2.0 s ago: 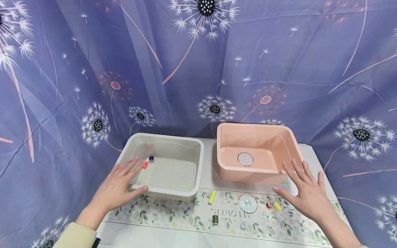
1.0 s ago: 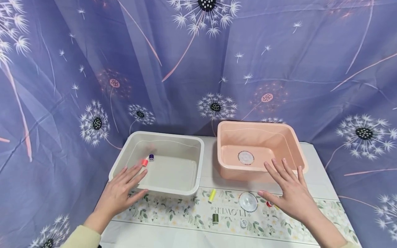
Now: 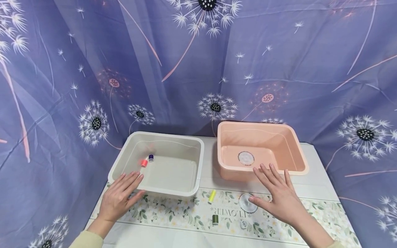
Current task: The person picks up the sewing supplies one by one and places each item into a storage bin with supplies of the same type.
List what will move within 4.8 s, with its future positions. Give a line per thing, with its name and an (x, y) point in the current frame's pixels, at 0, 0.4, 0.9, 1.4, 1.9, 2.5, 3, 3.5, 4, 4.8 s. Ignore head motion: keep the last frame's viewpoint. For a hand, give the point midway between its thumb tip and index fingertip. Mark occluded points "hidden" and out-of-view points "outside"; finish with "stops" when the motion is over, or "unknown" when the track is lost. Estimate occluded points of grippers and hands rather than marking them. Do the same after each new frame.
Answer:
right hand: (253, 184) (244, 188) (232, 194) (222, 200) (216, 199) (214, 197) stops

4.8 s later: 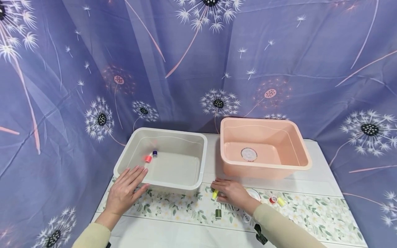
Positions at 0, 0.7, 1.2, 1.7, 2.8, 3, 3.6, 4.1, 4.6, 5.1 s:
long neon yellow thread spool: (215, 194) (215, 195) (215, 192) (214, 188) (211, 174) (208, 172) (193, 162) (178, 153) (168, 144) (158, 143)
right hand: (216, 193) (216, 194) (217, 192) (217, 189) (215, 174) (211, 171) (197, 161) (183, 153) (172, 145) (161, 145)

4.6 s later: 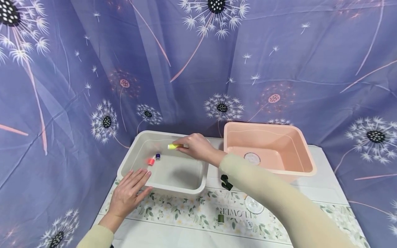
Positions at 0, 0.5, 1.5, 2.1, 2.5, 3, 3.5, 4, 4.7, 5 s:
long neon yellow thread spool: (174, 147) (164, 146) (179, 163) stops
right hand: (176, 148) (165, 148) (164, 154) (167, 153) (175, 154) (186, 159) (198, 163) (211, 175) (222, 190) (225, 196)

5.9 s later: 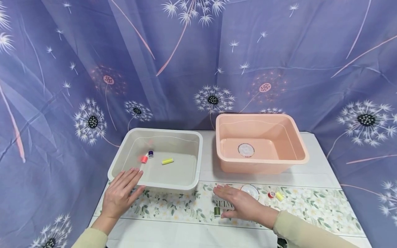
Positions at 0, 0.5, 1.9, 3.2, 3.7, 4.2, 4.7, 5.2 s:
dark green thread spool: (217, 211) (217, 211) (217, 208) (210, 187) (204, 176) (199, 167) (193, 160) (185, 158)
right hand: (219, 204) (217, 207) (215, 208) (208, 188) (203, 176) (198, 167) (192, 161) (184, 157)

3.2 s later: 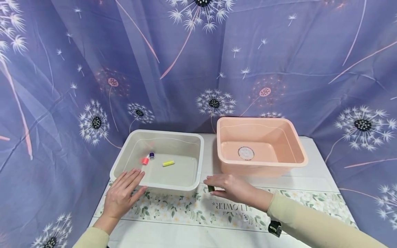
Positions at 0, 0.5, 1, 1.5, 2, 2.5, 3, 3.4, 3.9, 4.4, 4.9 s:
dark green thread spool: (211, 187) (206, 176) (201, 167) (196, 161) (187, 158) (176, 157) (166, 156) (163, 156) (159, 156) (159, 156) (162, 153)
right hand: (209, 189) (204, 177) (200, 168) (194, 162) (186, 158) (174, 159) (164, 158) (160, 158) (156, 158) (159, 160) (162, 155)

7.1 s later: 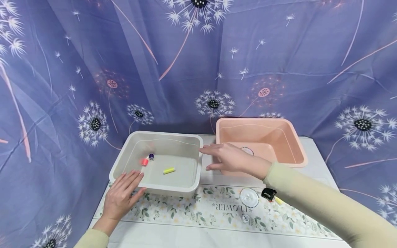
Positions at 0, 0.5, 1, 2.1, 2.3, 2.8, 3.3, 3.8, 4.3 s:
right hand: (205, 160) (213, 164) (217, 171) (229, 191) (233, 193) (238, 202) (242, 212) stops

